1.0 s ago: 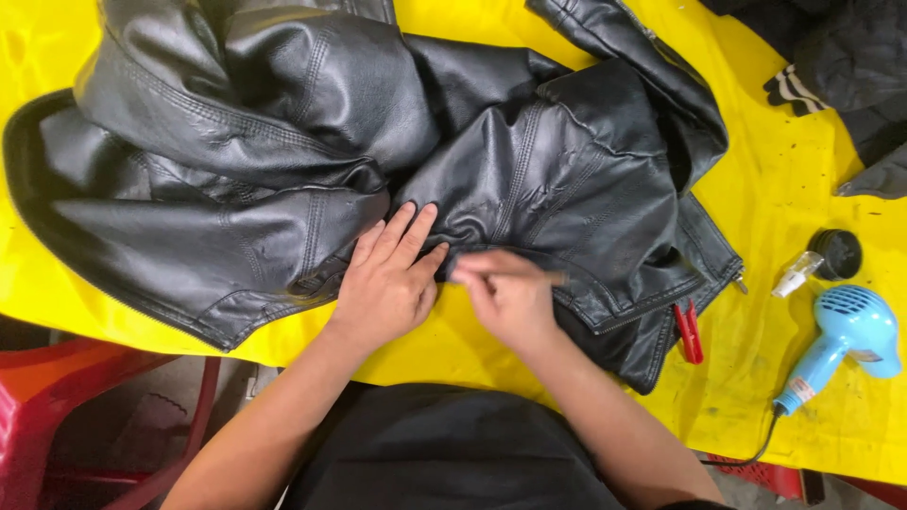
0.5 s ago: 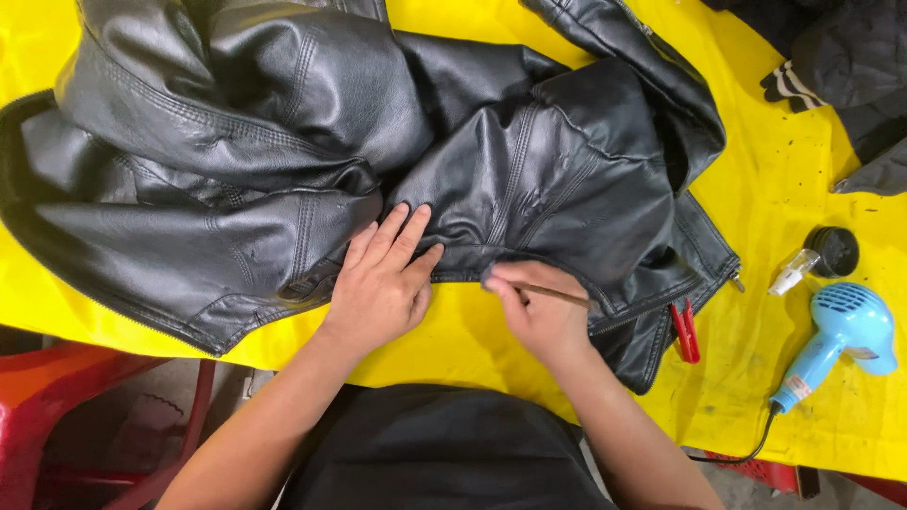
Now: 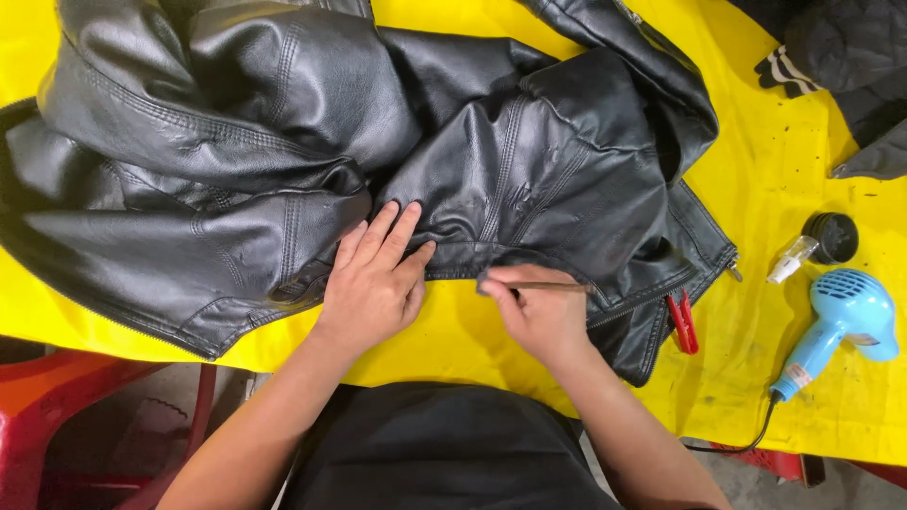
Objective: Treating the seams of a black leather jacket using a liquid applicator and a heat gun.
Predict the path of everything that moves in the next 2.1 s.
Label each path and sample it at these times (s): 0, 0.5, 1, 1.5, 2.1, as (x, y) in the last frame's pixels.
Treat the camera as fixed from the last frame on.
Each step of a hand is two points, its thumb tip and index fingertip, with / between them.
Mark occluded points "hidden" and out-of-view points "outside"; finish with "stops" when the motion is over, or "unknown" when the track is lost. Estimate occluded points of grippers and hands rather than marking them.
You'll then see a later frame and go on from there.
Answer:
thin wooden applicator brush: (546, 286) (536, 281) (529, 283) (529, 269) (554, 240)
right hand: (485, 280)/(490, 272) (473, 284)/(475, 278) (474, 285)/(474, 278) (466, 282)/(467, 276) (471, 268)/(466, 261)

